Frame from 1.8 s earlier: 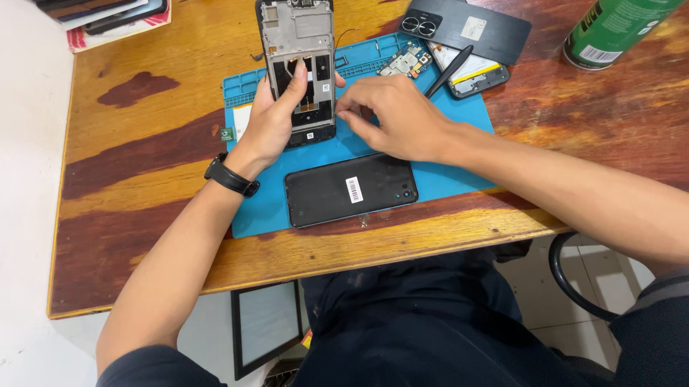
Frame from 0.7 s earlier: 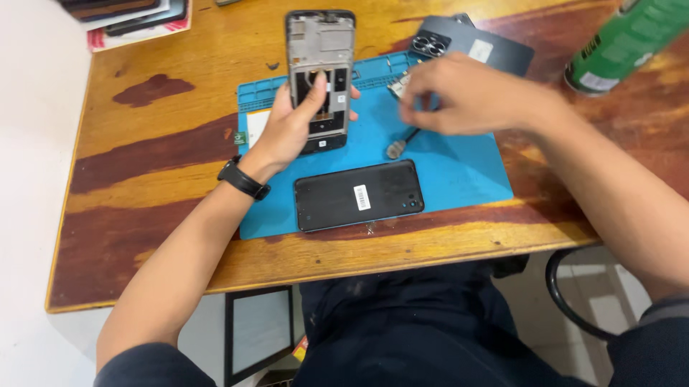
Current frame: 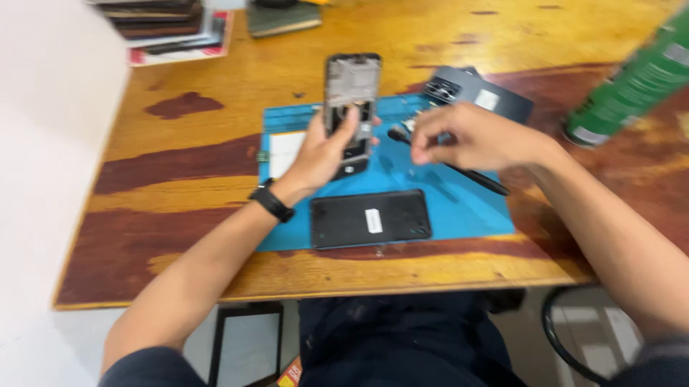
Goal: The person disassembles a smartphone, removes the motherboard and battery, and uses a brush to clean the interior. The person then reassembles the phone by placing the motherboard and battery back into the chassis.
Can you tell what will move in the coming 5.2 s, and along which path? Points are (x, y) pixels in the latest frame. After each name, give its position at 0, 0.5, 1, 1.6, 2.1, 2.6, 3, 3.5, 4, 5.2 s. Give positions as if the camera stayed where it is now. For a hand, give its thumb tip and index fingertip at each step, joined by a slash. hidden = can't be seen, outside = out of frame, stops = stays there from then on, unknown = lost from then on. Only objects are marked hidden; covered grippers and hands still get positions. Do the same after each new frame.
opened phone chassis: (351, 114) (361, 119) (351, 112) (341, 101) (333, 96) (356, 114) stops
black toothbrush: (452, 164) (437, 178) (437, 173) (444, 171) (441, 156) hidden hidden hidden hidden hidden
left hand: (357, 108)/(373, 106) (364, 115)/(378, 111) (355, 108)/(370, 104) (347, 103)/(367, 96) (335, 93)/(364, 92) (357, 103)/(384, 111) (360, 108)/(385, 113) (362, 106)/(387, 111) (363, 108)/(389, 112) (363, 108)/(386, 105)
right hand: (420, 167)/(419, 165) (404, 167)/(405, 174) (399, 157)/(402, 166) (404, 154)/(404, 162) (423, 148)/(422, 141) (406, 151)/(403, 145) (394, 162)/(391, 153) (395, 165)/(390, 158) (396, 163)/(394, 157) (408, 144)/(407, 140)

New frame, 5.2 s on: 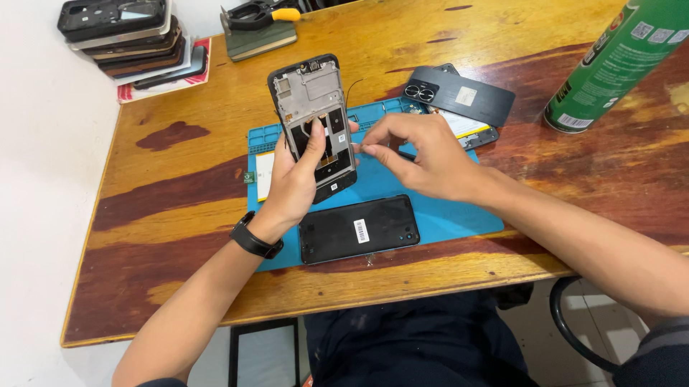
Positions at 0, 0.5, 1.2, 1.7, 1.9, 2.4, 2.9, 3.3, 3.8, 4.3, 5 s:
opened phone chassis: (315, 128) (313, 126) (333, 137) (325, 130) (318, 128) (318, 129) (318, 131) (314, 131) (311, 130) (323, 137) (342, 148)
left hand: (316, 123)/(342, 115) (315, 118)/(343, 116) (332, 127)/(362, 129) (326, 119)/(357, 125) (320, 114)/(348, 119) (317, 116)/(350, 116) (325, 123)/(353, 120) (314, 115)/(348, 117) (311, 112)/(345, 115) (321, 122)/(354, 128) (341, 137)/(368, 144)
right hand: (369, 151)/(368, 147) (372, 142)/(371, 143) (379, 126)/(373, 129) (396, 101)/(393, 106) (394, 108)/(395, 111) (381, 128)/(384, 126) (376, 136)/(374, 129) (379, 154)/(383, 148) (377, 152)/(380, 147) (375, 147)/(371, 139) (377, 144)/(380, 136)

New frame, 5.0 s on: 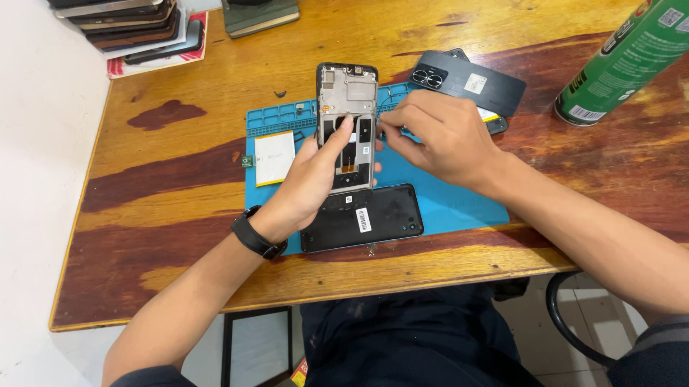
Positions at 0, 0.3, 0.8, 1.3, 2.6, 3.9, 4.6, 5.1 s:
opened phone chassis: (348, 132) (346, 133) (350, 135) (327, 116) (330, 117) (319, 118) (324, 130) (323, 127)
left hand: (348, 120)/(375, 129) (347, 119)/(374, 128) (344, 114)/(385, 128) (328, 111)/(365, 107) (333, 114)/(362, 106) (322, 130)/(347, 104) (332, 153)/(350, 108) (331, 148)/(349, 110)
right hand: (385, 129)/(389, 120) (382, 135)/(386, 122) (391, 119)/(396, 112) (380, 147)/(379, 138) (365, 164)/(370, 155) (367, 162)/(372, 155) (354, 197)/(349, 187) (367, 175)/(352, 164)

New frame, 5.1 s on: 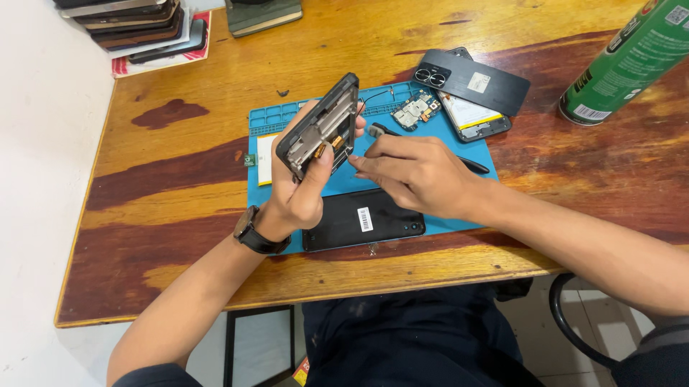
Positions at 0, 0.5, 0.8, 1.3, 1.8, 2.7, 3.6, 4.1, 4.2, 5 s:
opened phone chassis: (322, 127) (324, 130) (327, 133) (331, 135) (338, 131) (330, 135) (340, 129) (343, 132) (343, 134) (335, 125)
left hand: (330, 148)/(348, 109) (332, 149)/(351, 109) (335, 154)/(355, 116) (337, 158)/(357, 123) (342, 151)/(357, 123) (338, 156)/(357, 122) (344, 148)/(359, 122) (346, 153)/(366, 129) (346, 157)/(364, 128) (339, 146)/(354, 121)
right hand: (366, 175)/(352, 163) (364, 188)/(344, 179) (371, 190)/(345, 183) (371, 171)/(350, 164) (370, 157)/(362, 150) (368, 176)/(344, 175) (374, 155)/(359, 147) (358, 174)/(351, 172) (355, 177)/(352, 172) (368, 154)/(351, 150)

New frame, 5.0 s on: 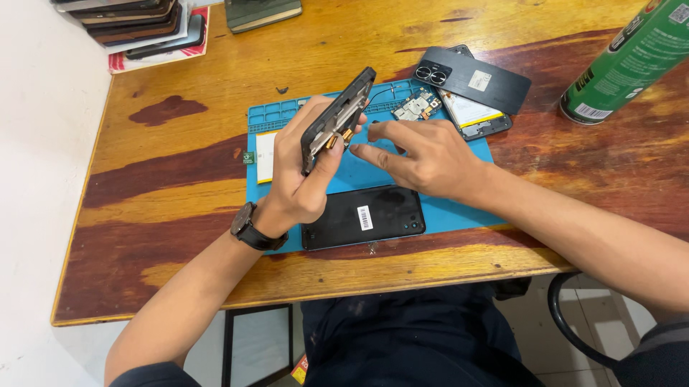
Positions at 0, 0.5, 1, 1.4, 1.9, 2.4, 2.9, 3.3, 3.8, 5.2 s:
opened phone chassis: (338, 119) (333, 117) (327, 126) (327, 123) (330, 117) (328, 111) (306, 98) (303, 98) (287, 101) (275, 103)
black toothbrush: (446, 151) (446, 151) (446, 151) (446, 151) (446, 151) (446, 151) (446, 151) (446, 151) (439, 131) (355, 154)
left hand: (342, 141)/(358, 115) (338, 138)/(356, 110) (336, 147)/(354, 109) (335, 143)/(355, 111) (335, 137)/(352, 105) (330, 126)/(350, 93) (306, 86)/(332, 90) (305, 83)/(328, 98) (290, 78)/(309, 106) (272, 77)/(297, 105)
right hand: (371, 150)/(353, 146) (371, 175)/(352, 167) (375, 169)/(351, 165) (374, 155)/(357, 154) (372, 156)/(358, 155) (376, 157)/(361, 153) (412, 115)/(408, 108) (428, 131)/(440, 123) (433, 144)/(436, 124) (409, 144)/(367, 132)

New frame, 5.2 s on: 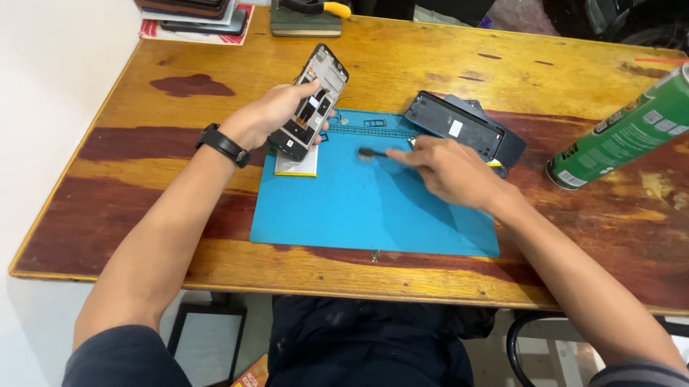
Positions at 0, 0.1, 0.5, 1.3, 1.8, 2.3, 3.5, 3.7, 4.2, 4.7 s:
black toothbrush: (396, 157) (393, 172) (390, 168) (382, 143) (376, 144) (358, 170) (428, 187) (452, 159) (453, 173) (430, 191)
right hand: (420, 170)/(387, 150) (434, 179)/(390, 169) (428, 178)/(384, 166) (406, 159)/(378, 138) (403, 160)/(369, 140) (389, 179)/(351, 168) (433, 196)/(408, 192) (462, 171)/(438, 165) (451, 184)/(430, 181) (434, 200)/(409, 200)

